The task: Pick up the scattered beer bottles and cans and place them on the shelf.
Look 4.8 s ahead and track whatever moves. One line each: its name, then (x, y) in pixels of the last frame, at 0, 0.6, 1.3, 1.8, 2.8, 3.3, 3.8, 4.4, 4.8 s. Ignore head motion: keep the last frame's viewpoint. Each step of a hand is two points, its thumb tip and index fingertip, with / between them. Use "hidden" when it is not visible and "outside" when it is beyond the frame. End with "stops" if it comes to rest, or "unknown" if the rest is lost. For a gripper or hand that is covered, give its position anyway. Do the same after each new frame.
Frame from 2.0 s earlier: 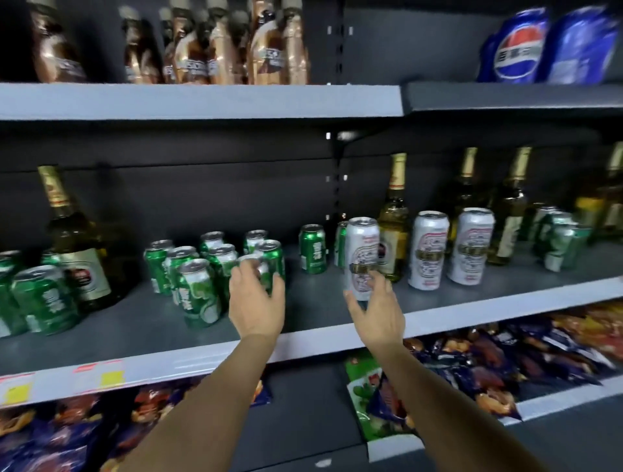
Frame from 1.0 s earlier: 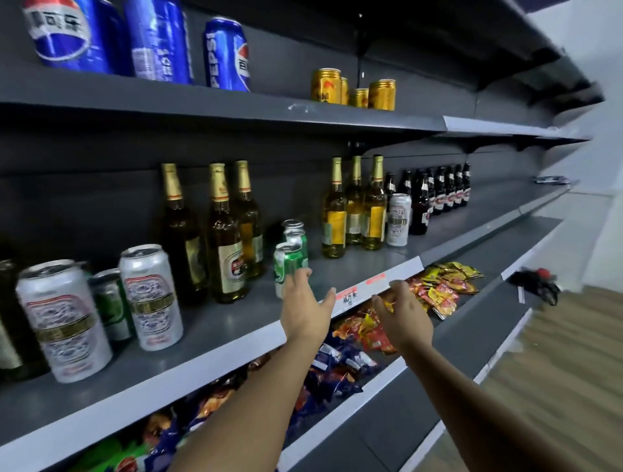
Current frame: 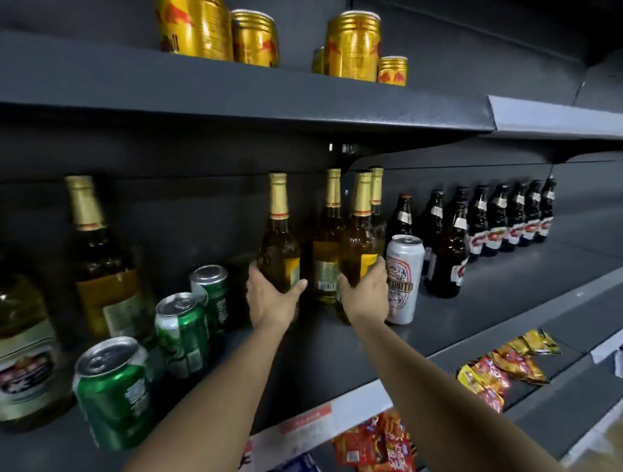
yellow beer bottle with gold foil neck: (278, 249) (258, 254) (252, 253) (242, 263) (242, 263) hidden hidden hidden hidden
yellow beer bottle with gold foil neck: (359, 249) (340, 256) (294, 249) (292, 254) hidden hidden hidden hidden hidden
left hand: (306, 279)/(253, 259) (284, 279)/(242, 269) (276, 281)/(226, 269) (274, 295)/(224, 279) unknown
right hand: (341, 274)/(382, 256) (321, 275)/(359, 268) (277, 273)/(309, 260) (305, 306)/(323, 282) outside unknown

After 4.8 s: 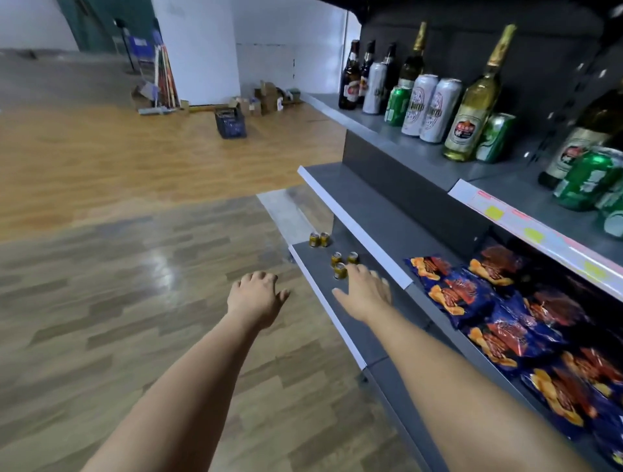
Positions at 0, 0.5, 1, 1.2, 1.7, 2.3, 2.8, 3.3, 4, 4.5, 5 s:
dark brown beer bottle with orange cap: (349, 80) (349, 80) (349, 80) (349, 80) (349, 80) (349, 78) (355, 79) (355, 79) (338, 65) (292, 140) (231, 273)
dark brown beer bottle with red cap: (366, 70) (366, 70) (366, 70) (366, 70) (366, 70) (366, 70) (366, 70) (366, 76) (338, 64) (313, 126) (290, 243)
left hand: (287, 285)/(273, 278) (304, 185)/(295, 181) (304, 144)/(300, 141) (295, 128)/(293, 126) (306, 107)/(307, 102) (338, 92)/(337, 80) (357, 80)/(354, 71) (367, 82)/(368, 78) (340, 74)/(338, 68) (305, 139)/(316, 133) (271, 254)/(302, 245)
right hand: (333, 285)/(347, 271) (332, 184)/(343, 172) (337, 127)/(351, 121) (332, 112)/(347, 107) (326, 90)/(352, 81) (337, 86)/(363, 77) (344, 86)/(362, 82) (344, 86)/(362, 81) (328, 76)/(339, 75) (289, 147)/(283, 152) (242, 265)/(218, 284)

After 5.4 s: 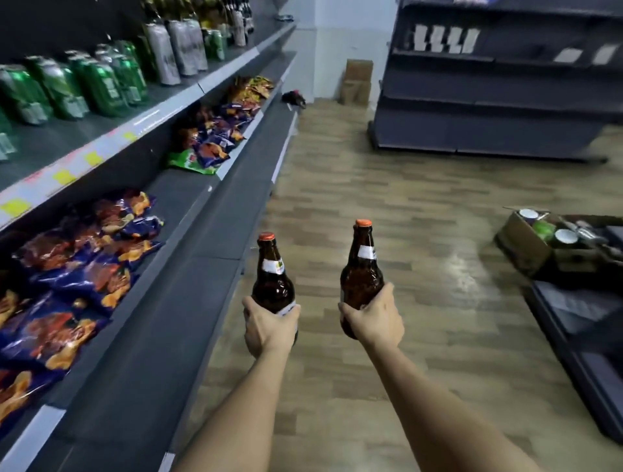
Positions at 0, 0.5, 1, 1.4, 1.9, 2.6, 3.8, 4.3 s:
dark brown beer bottle with orange cap: (361, 282) (378, 200) (373, 155) (353, 119) (341, 97) (332, 79) (265, 17) (243, 26)
dark brown beer bottle with red cap: (273, 292) (320, 202) (329, 155) (318, 121) (315, 95) (311, 74) (257, 15) (244, 20)
left hand: (296, 305)/(259, 302) (335, 212)/(309, 211) (340, 163)/(320, 162) (327, 128)/(311, 127) (322, 102)/(309, 103) (317, 79)/(307, 80) (260, 20)/(250, 19) (248, 25)/(238, 25)
right hand: (341, 302)/(375, 295) (365, 210)/(388, 206) (363, 160)/(379, 158) (345, 124)/(359, 121) (336, 99)/(346, 97) (328, 77)/(336, 76) (270, 17)/(275, 16) (251, 23)/(254, 21)

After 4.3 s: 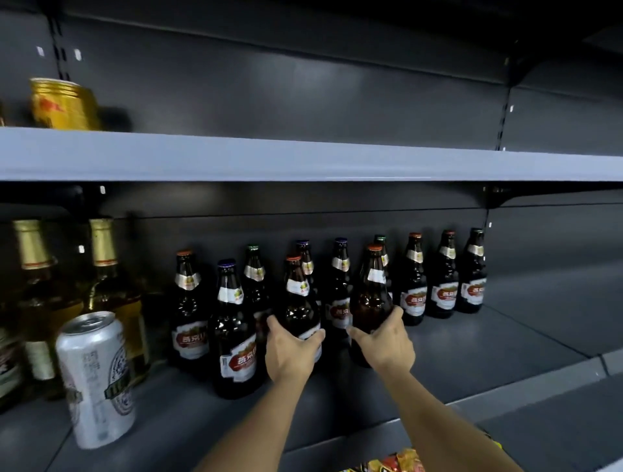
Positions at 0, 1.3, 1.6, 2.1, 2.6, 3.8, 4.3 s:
tall white beer can: (96, 380) (96, 380) (101, 370) outside outside outside outside
left hand: (323, 330)/(282, 320) (21, 391)/outside outside outside outside outside outside
right hand: (349, 327)/(386, 317) (91, 420)/(144, 360) (60, 406)/(127, 359) outside outside outside outside

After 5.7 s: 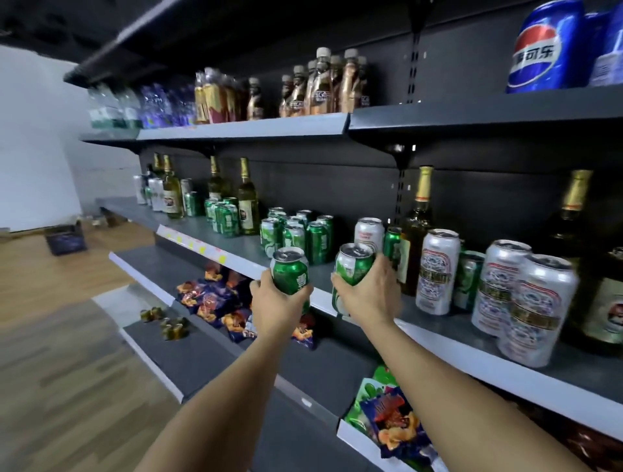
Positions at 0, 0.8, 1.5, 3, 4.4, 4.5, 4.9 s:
green beer can: (290, 276) (264, 237) (274, 246) hidden (271, 246) stops
green beer can: (352, 274) (318, 253) (318, 256) hidden (314, 255) stops
green beer can: outside outside outside outside outside outside (584, 350)
left hand: (311, 283)/(282, 276) (273, 237)/(255, 234) (281, 249)/(260, 238) outside outside outside (587, 406)/(536, 353)
right hand: (333, 272)/(370, 260) (299, 247)/(332, 240) (305, 254)/(335, 242) outside outside outside (564, 337)/outside

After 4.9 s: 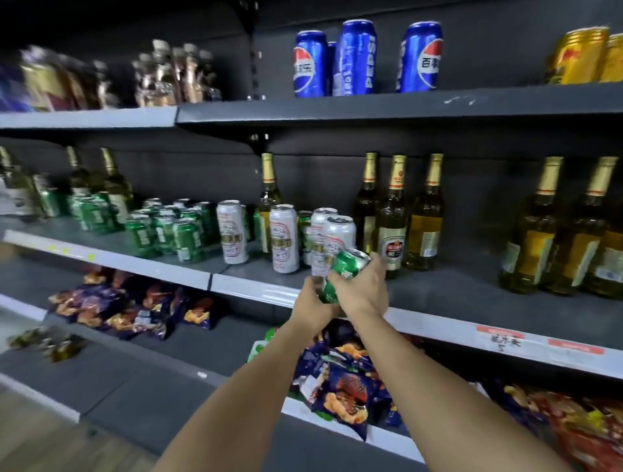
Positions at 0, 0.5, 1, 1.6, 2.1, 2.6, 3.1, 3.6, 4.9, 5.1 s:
yellow beer bottle with gold foil neck: (531, 236) (531, 236) (531, 236) (531, 236) (531, 236) (531, 236) (531, 236) (531, 225) (466, 222) (478, 226)
yellow beer bottle with gold foil neck: (577, 236) (577, 236) (577, 236) (577, 236) (577, 236) (577, 236) (577, 236) (578, 231) (498, 224) (498, 224)
green beer can: (344, 273) (223, 253) (194, 238) (195, 239) (190, 240) hidden hidden hidden hidden hidden
left hand: (349, 309)/(329, 284) (233, 267)/(226, 258) (213, 248)/(192, 242) (217, 251)/(194, 242) (287, 246)/(278, 239) (450, 273)/(429, 257) (539, 275)/(495, 241) (547, 261)/(509, 239) (482, 257)/(440, 237) (524, 253)/(491, 231)
right hand: (334, 268)/(372, 255) (216, 259)/(247, 244) (225, 254)/(246, 239) (235, 255)/(248, 245) (318, 257)/(322, 264) (507, 299)/(518, 295) (574, 286)/(601, 282) (548, 270)/(585, 263) (538, 279)/(547, 263) (618, 282)/outside

